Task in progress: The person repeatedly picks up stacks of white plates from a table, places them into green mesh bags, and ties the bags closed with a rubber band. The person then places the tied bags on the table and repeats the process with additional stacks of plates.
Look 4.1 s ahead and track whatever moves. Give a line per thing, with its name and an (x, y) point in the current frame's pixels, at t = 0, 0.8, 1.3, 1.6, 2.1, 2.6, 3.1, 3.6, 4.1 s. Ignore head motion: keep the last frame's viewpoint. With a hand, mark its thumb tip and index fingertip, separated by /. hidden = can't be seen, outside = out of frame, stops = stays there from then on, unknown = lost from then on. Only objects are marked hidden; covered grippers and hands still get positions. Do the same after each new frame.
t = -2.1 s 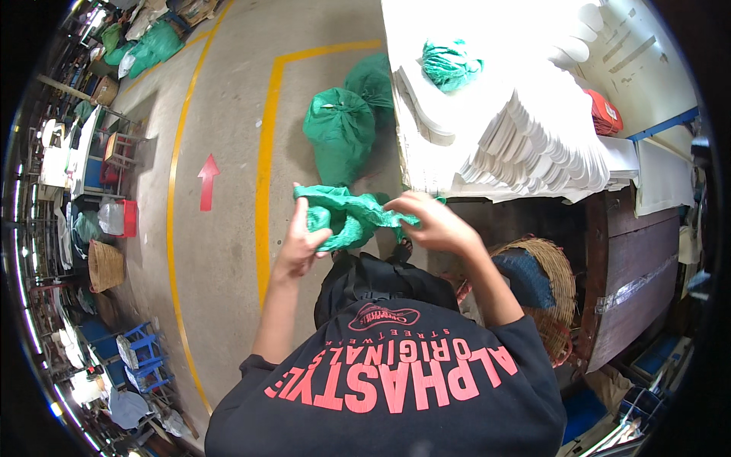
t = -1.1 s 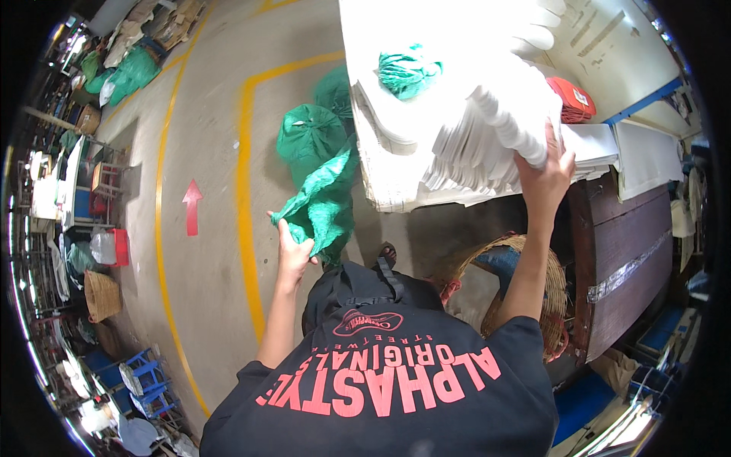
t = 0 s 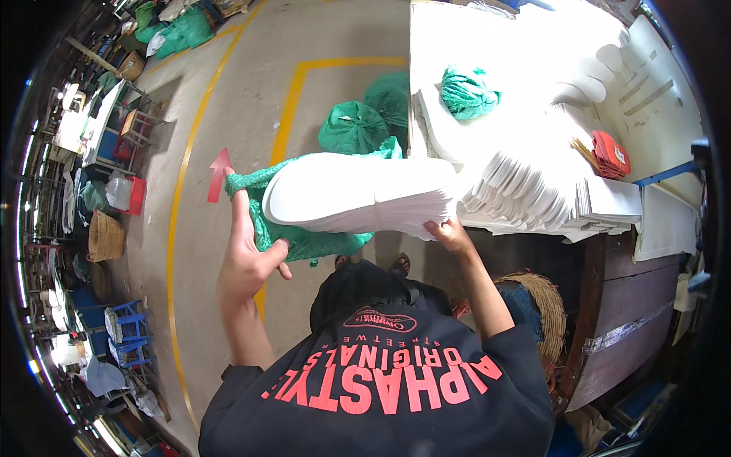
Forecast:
green woven bag: (306, 228) (334, 213) (300, 231) (296, 233) (301, 230) (332, 220) (329, 228) (326, 222) (337, 211)
stack of white insoles: (365, 194) (366, 216) (371, 237) (374, 240) (348, 238) hidden hidden hidden hidden
stack of white insoles: (548, 181) (548, 181) (548, 181) (548, 181) (548, 181) (548, 181) (548, 180) (533, 171) (541, 183)
left hand: (284, 242)/(227, 172) (321, 259)/(276, 181) (252, 260)/(209, 196) (250, 271)/(202, 195) (222, 251)/(197, 211) (271, 250)/(244, 202) (292, 241)/(265, 191) (282, 248)/(256, 196) (292, 248)/(269, 191)
right hand: (424, 223)/(421, 205) (374, 221)/(383, 193) (394, 233)/(388, 208) (381, 245)/(380, 237) (406, 201)/(396, 191) (471, 189)/(472, 173) (528, 196)/(572, 181) (548, 217)/(578, 191) (569, 231)/(578, 205)

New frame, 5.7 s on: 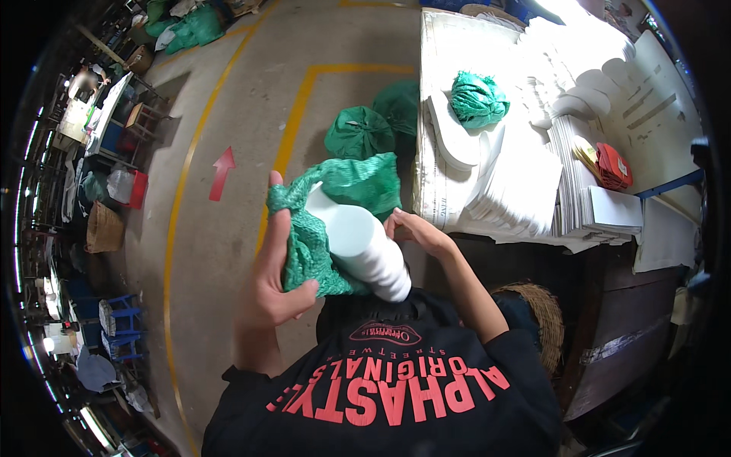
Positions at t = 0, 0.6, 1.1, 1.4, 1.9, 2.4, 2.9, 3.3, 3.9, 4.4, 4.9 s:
green woven bag: (326, 217) (313, 224) (336, 209) (353, 218) (348, 227) (350, 226) (351, 225) (332, 218) (336, 236) (362, 238) (339, 231)
stack of white insoles: (528, 183) (528, 183) (528, 183) (531, 171) (530, 181) (534, 177) (521, 198) (371, 232) (383, 223) hidden hidden
left hand: (314, 286)/(285, 189) (256, 239)/(228, 187) (247, 236)/(222, 188) (310, 241)/(286, 189) (309, 239)/(290, 186) (307, 244)/(289, 190) (312, 242)/(295, 181) (303, 255)/(282, 177) (317, 248)/(297, 180) (323, 262)/(308, 182) (263, 256)/(247, 190)
right hand: (393, 210)/(376, 226) (403, 217)/(392, 225) (438, 201)/(428, 205) (502, 199)/(535, 172) (523, 226)/(558, 204) (516, 220)/(557, 199) (530, 246)/(505, 228) (420, 242)/(408, 244) (431, 235)/(419, 226) (367, 223)/(362, 221) (452, 212)/(453, 196)

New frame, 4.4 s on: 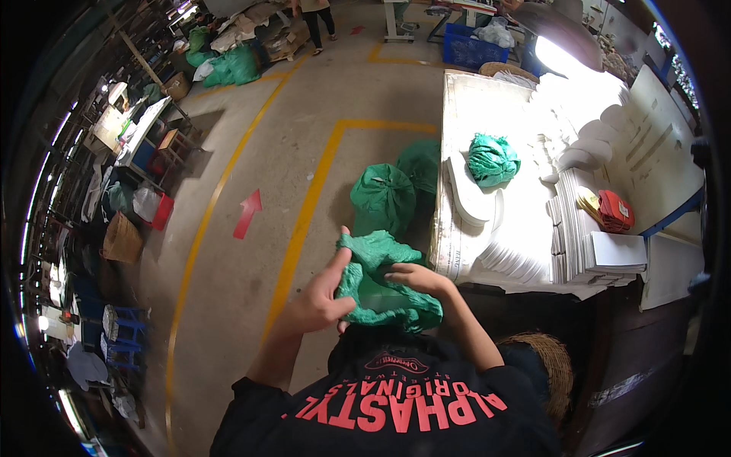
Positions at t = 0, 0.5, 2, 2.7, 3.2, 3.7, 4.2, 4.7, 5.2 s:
green woven bag: (383, 286) (364, 276) (355, 270) (365, 272) (328, 281) (333, 282) (352, 256) (365, 182) (377, 108)
stack of white insoles: (516, 246) (516, 246) (435, 279) (375, 277) (357, 291) hidden hidden hidden hidden
thin stack of white insoles: (468, 194) (468, 194) (468, 194) (468, 194) (468, 194) (468, 194) (468, 194) (468, 194) (466, 210)
left hand: (349, 299)/(342, 231) (295, 289)/(286, 232) (328, 284)/(322, 222) (328, 298)/(319, 227) (249, 296)/(235, 239) (231, 297)/(221, 268) (293, 268)/(282, 234) (324, 168)/(326, 171) (335, 61)/(353, 61)
right hand: (387, 274)/(382, 272) (464, 267)/(466, 252) (471, 284)/(445, 276) (378, 280)/(396, 251) (423, 282)/(431, 283) (410, 269)/(402, 274) (386, 255)/(386, 267) (362, 191)/(363, 187) (466, 230)/(481, 212)

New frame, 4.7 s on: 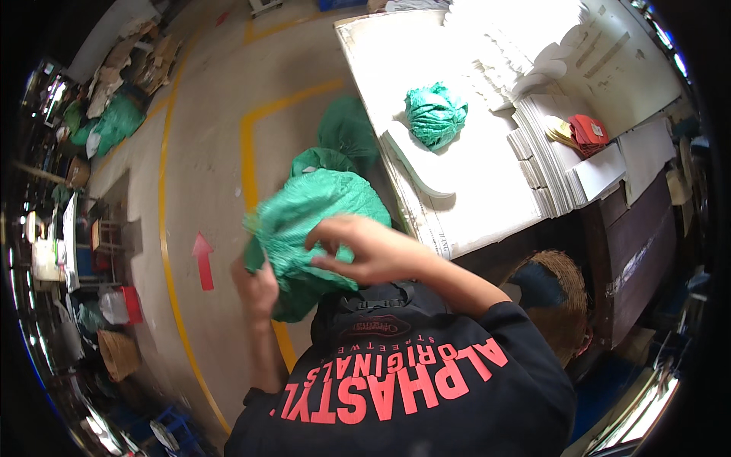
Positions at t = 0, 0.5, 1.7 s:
green woven bag: (314, 228) (286, 140) (349, 189)
thin stack of white insoles: (418, 163) (426, 179) (451, 203)
left hand: (261, 242)/(264, 238) (198, 106)/(222, 88) (333, 197)/(335, 196)
right hand: (325, 261)/(322, 252) (436, 201)/(444, 175) (444, 207)/(466, 201)

